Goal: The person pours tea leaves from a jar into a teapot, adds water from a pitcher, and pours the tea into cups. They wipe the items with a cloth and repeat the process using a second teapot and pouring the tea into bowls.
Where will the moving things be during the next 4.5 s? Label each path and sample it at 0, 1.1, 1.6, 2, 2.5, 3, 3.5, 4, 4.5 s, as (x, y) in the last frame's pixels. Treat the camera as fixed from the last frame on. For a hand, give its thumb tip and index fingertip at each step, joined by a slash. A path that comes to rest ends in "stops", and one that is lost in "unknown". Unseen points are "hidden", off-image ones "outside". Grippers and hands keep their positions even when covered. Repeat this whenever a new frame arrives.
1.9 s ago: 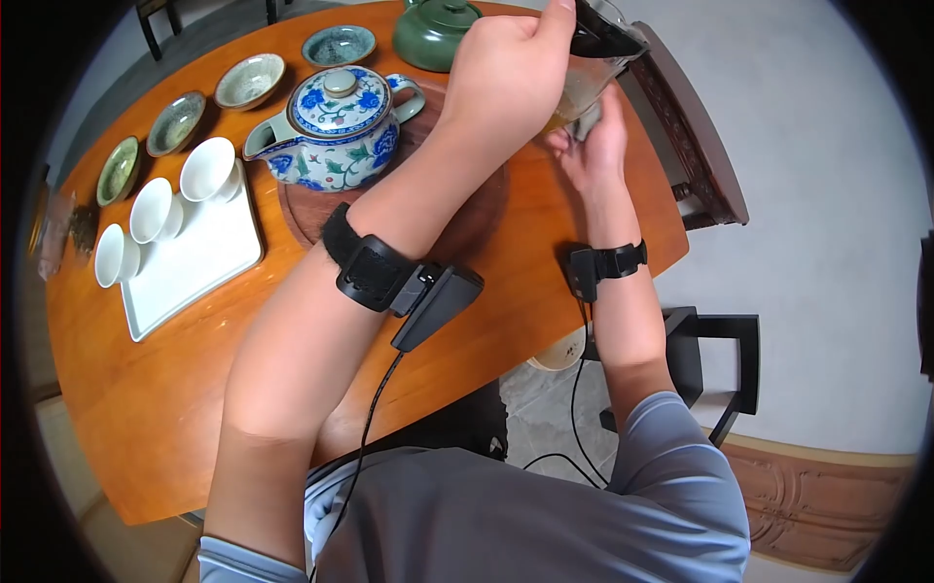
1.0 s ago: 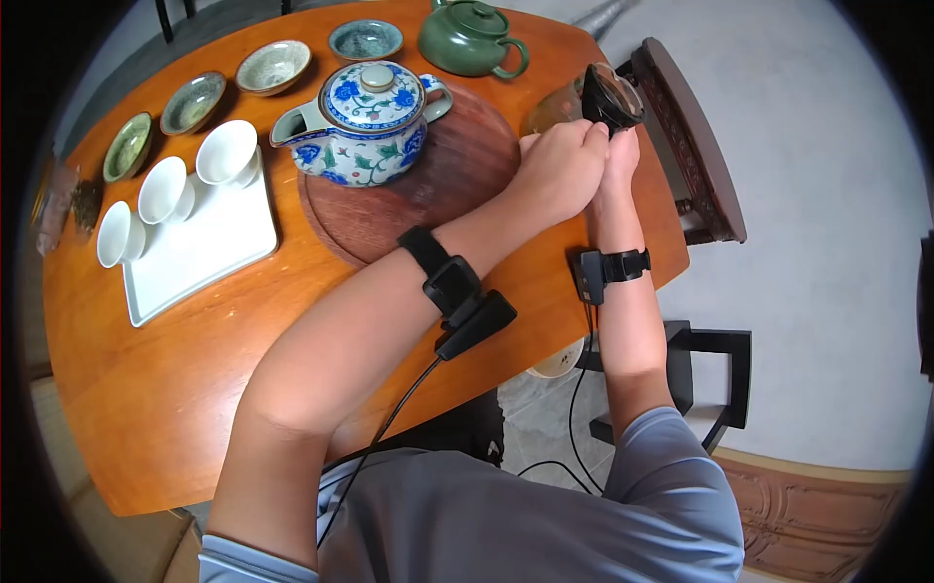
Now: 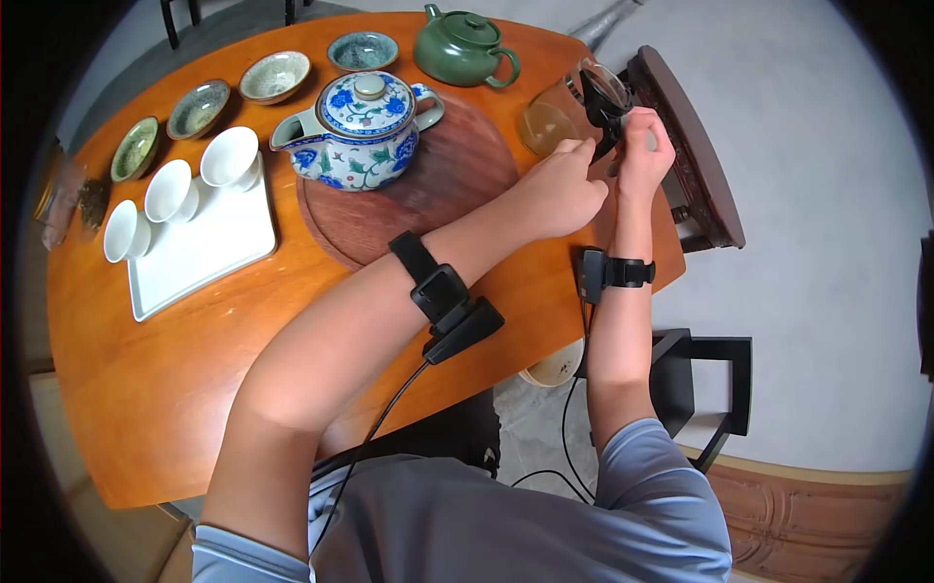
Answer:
gray and mauve cloth: (649, 140) (508, 162) (503, 99) (408, 128) (473, 142) (479, 130) (440, 206) (498, 104) (399, 151)
blue and white floral teapot: (360, 133) (373, 140) (415, 166) (404, 181) (396, 165) (386, 154) (380, 144) (354, 84) (281, 16)
left hand: (595, 178)/(585, 139) (478, 145)/(478, 164) (385, 204)/(342, 235) (383, 208)/(380, 237) (357, 199)/(371, 230) (334, 192)/(345, 224) (333, 163)/(338, 198) (257, 95)/(273, 147) (160, 41)/(187, 90)
right hand: (635, 109)/(630, 128) (484, 172)/(481, 151) (522, 68)/(517, 70) (456, 159)/(411, 131) (481, 169)/(467, 159) (488, 103)/(447, 66) (434, 139)/(360, 155) (529, 89)/(484, 95) (413, 156)/(388, 115)

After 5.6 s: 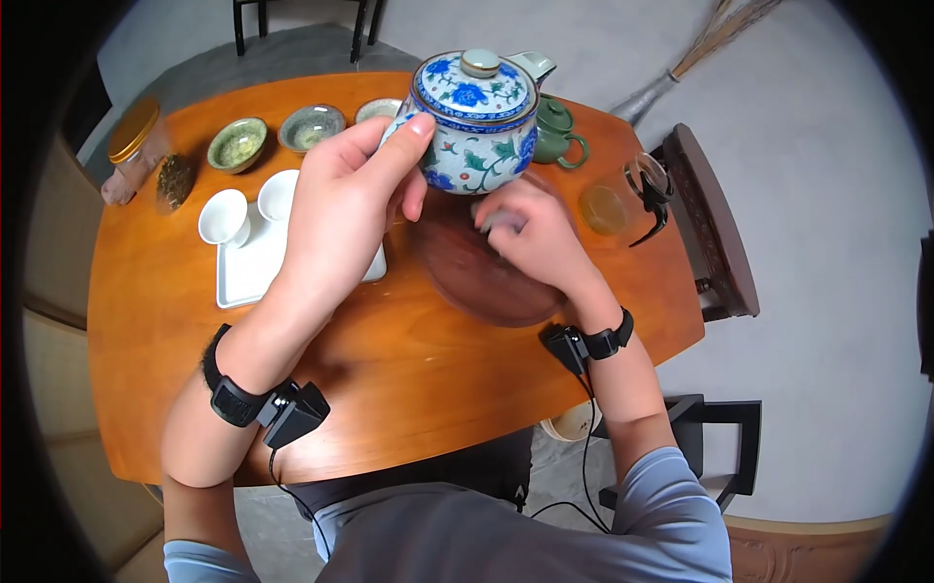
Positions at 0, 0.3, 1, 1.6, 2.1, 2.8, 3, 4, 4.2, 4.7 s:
gray and mauve cloth: (499, 222) (511, 218) (539, 211) (487, 191) (576, 193) (554, 182) (639, 182) (724, 305) (719, 308) (720, 321)
blue and white floral teapot: (473, 124) (518, 202) (493, 158) (441, 101) (448, 110) (463, 102) (531, 111) (568, 126) (566, 127) (558, 132)
green teapot: (552, 133) (552, 133) (552, 133) (552, 133) (552, 133) (561, 127) (645, 100) (721, 207) (715, 210) (711, 217)
left hand: (426, 113)/(424, 171) (471, 185)/(454, 237) (457, 169)/(454, 204) (397, 102)/(413, 139) (402, 102)/(398, 159) (418, 100)/(420, 155) (508, 105)/(513, 151) (588, 154)/(588, 163) stops
right hand: (489, 237)/(475, 220) (567, 165)/(518, 135) (555, 172)/(532, 171) (481, 229)/(471, 199) (568, 193)/(569, 196) (580, 137)/(559, 153) (675, 133)/(648, 152) (756, 258)/(726, 277) (751, 263)/(722, 282) (753, 272)/(723, 294)

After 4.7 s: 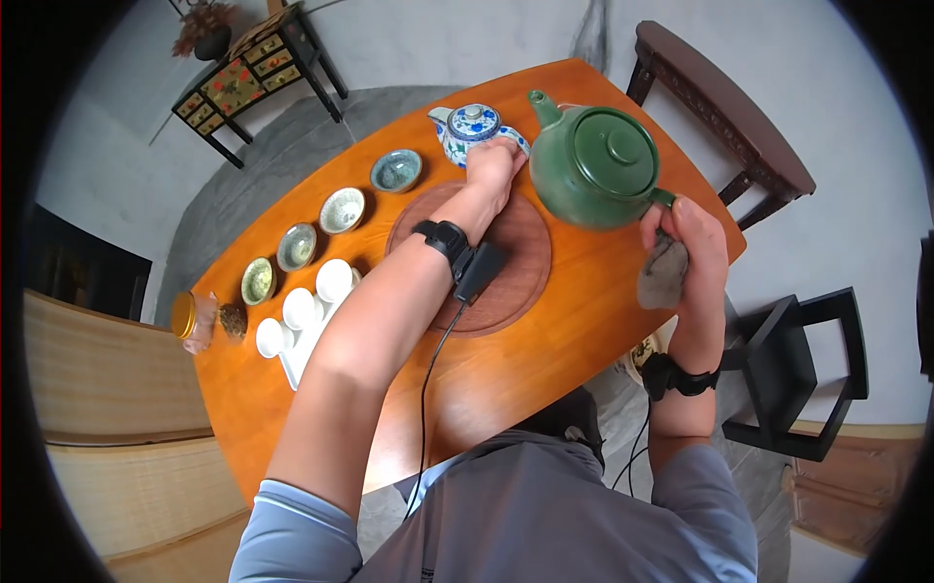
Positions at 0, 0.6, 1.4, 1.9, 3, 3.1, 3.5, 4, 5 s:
gray and mauve cloth: (663, 274) (538, 242) (490, 224) (426, 172) (441, 174) (440, 175) (450, 162) (476, 133) (421, 106)
green teapot: (594, 166) (450, 212) (420, 253) (424, 261) stops
blue glazed tea bowl: (397, 171) (397, 171) (397, 171) (397, 171) (397, 171) (397, 171) (397, 171) (397, 171) (386, 100)
left hand: (514, 142)/(519, 143) (449, 318)/(459, 313) (453, 357)/(452, 347) (467, 361)/(460, 354) (248, 548)/(242, 532) (255, 554)/(242, 542) (286, 565)/(203, 571) (399, 239)/(383, 219) (414, 92)/(394, 97)
right hand: (686, 198)/(662, 238) (508, 186)/(526, 223) (449, 217)/(467, 224) (432, 168)/(408, 148) (450, 150)/(444, 143) (454, 151)/(448, 144) (458, 136)/(462, 129) (482, 119)/(476, 113) (445, 88)/(426, 103)

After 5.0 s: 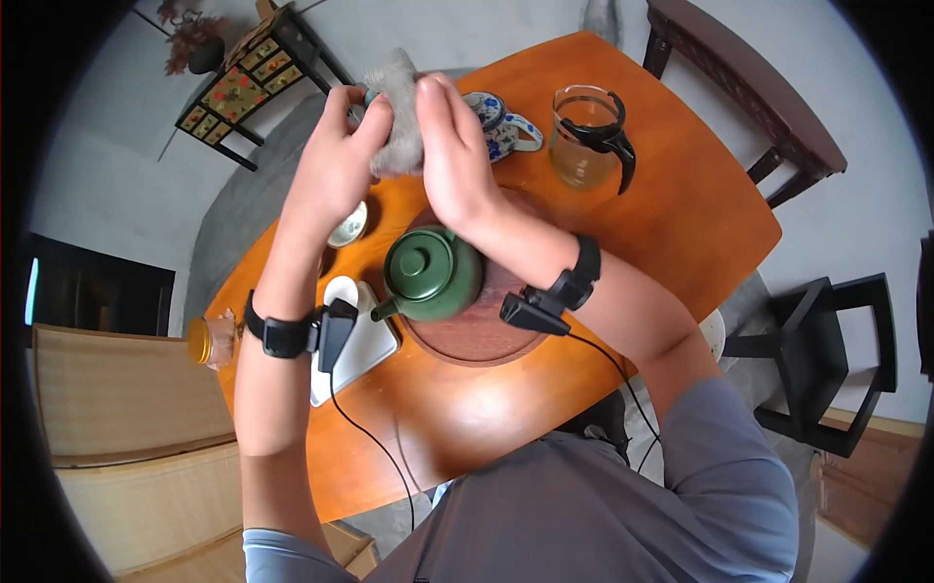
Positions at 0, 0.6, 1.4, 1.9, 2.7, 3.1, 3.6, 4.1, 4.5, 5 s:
gray and mauve cloth: (397, 114) (451, 121) (389, 157) (425, 193) (463, 181) (485, 253) (488, 243) (424, 100) (314, 127) (380, 222)
blue glazed tea bowl: (360, 111) (386, 140) (281, 199) (257, 243) (387, 169) (400, 163) (393, 174) stops
speckled white tea bowl: (347, 223) (347, 223) (347, 223) (347, 223) (347, 223) (345, 226) (343, 229) (324, 183) (321, 167) (310, 221)
left hand: (388, 98)/(372, 103) (439, 171)/(381, 73) (308, 210)/(277, 161) (275, 252)/(248, 214) (397, 194)/(384, 145) (414, 186)/(394, 144) (364, 227)/(352, 188) (339, 198)/(322, 170) (335, 179)/(304, 159) (335, 243)/(284, 187)
right hand: (420, 90)/(403, 108) (427, 87)/(385, 95) (376, 136)/(383, 132) (424, 194)/(414, 193) (424, 145)/(421, 148) (438, 222)/(456, 213) (444, 205)/(460, 202) (441, 95)/(439, 62) (355, 164)/(328, 117) (333, 181)/(321, 193)

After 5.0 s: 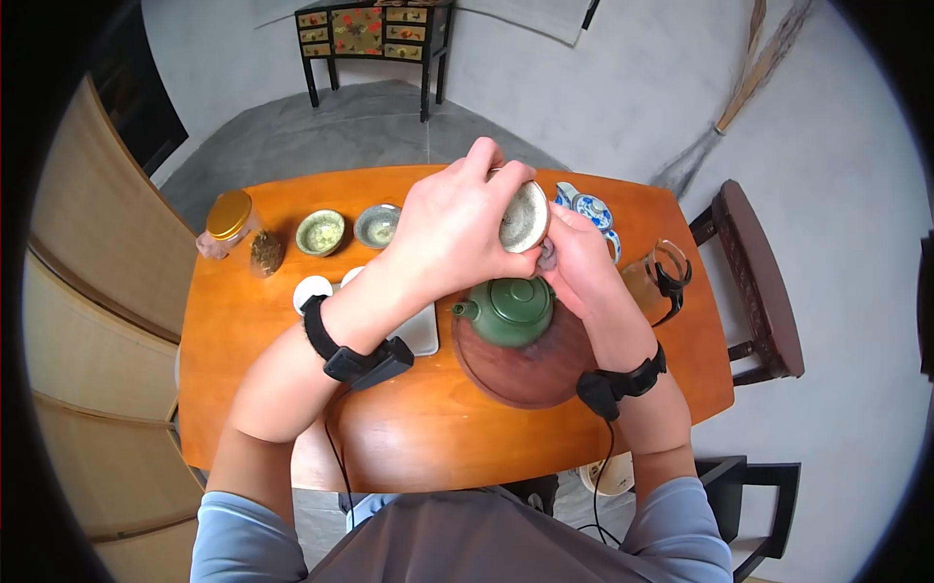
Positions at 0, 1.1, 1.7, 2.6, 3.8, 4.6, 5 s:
gray and mauve cloth: (547, 254) (459, 252) (470, 105) (660, 184) (572, 188) (508, 209) (466, 224)
speckled white tea bowl: (521, 216) (272, 194) (322, 193) (460, 223) (445, 219) stops
gray glazed tea bowl: (379, 227) (379, 227) (379, 227) (379, 227) (424, 160) (463, 257) (352, 242)
left hand: (527, 246)/(529, 177) (335, 198)/(315, 164) (365, 205)/(345, 164) (461, 249)/(467, 195) (438, 182)/(423, 147) (484, 295)/(498, 211) (406, 267)/(383, 192)
right hand: (538, 199)/(511, 196) (444, 248)/(435, 246) (497, 126)/(496, 91) (694, 187)/(683, 171) (603, 173)/(576, 153) (500, 222)/(473, 219) (481, 193)/(461, 177)

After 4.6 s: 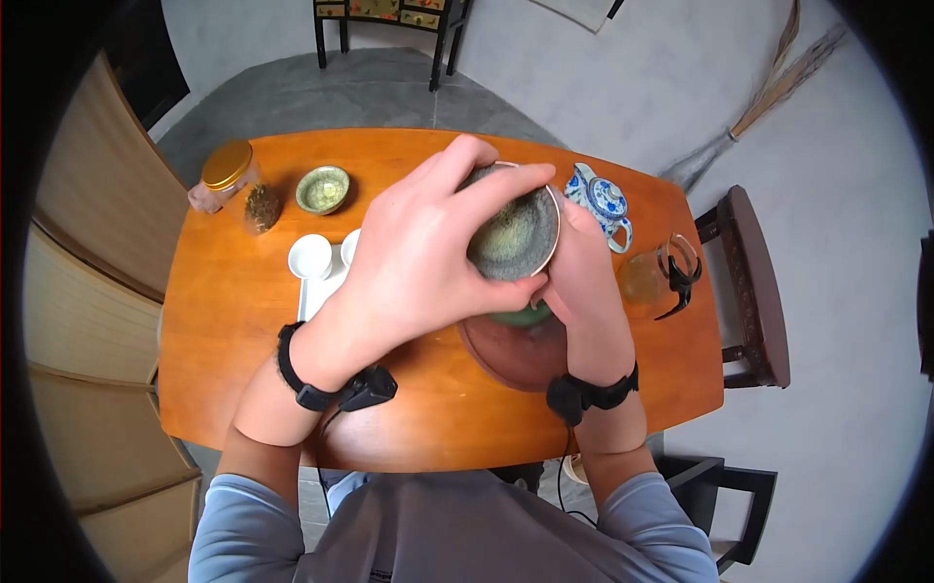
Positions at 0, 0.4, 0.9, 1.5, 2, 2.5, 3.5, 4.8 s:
gray and mauve cloth: (545, 181) (502, 191) (404, 243) hidden hidden (574, 92) (672, 162) hidden
gray glazed tea bowl: (509, 224) (389, 194) (273, 170) (220, 163) (255, 156) (355, 167) (401, 178) (318, 176)
green glazed tea bowl: (323, 189) (323, 189) (323, 189) (323, 189) (323, 189) (323, 189) (323, 189) (425, 215)
left hand: (516, 270)/(546, 180) (430, 230)/(416, 144) (338, 179)/(313, 132) (269, 149)/(234, 122) (286, 167)/(269, 123) (365, 191)/(359, 130) (400, 205)/(411, 154) (443, 256)/(440, 153)
right hand: (532, 194)/(502, 187) (526, 159)/(501, 140) (389, 142)/(366, 155) (384, 210)/(373, 203) (394, 124)/(396, 115) (602, 98)/(584, 79) (717, 174)/(695, 136) (490, 185)/(426, 170)

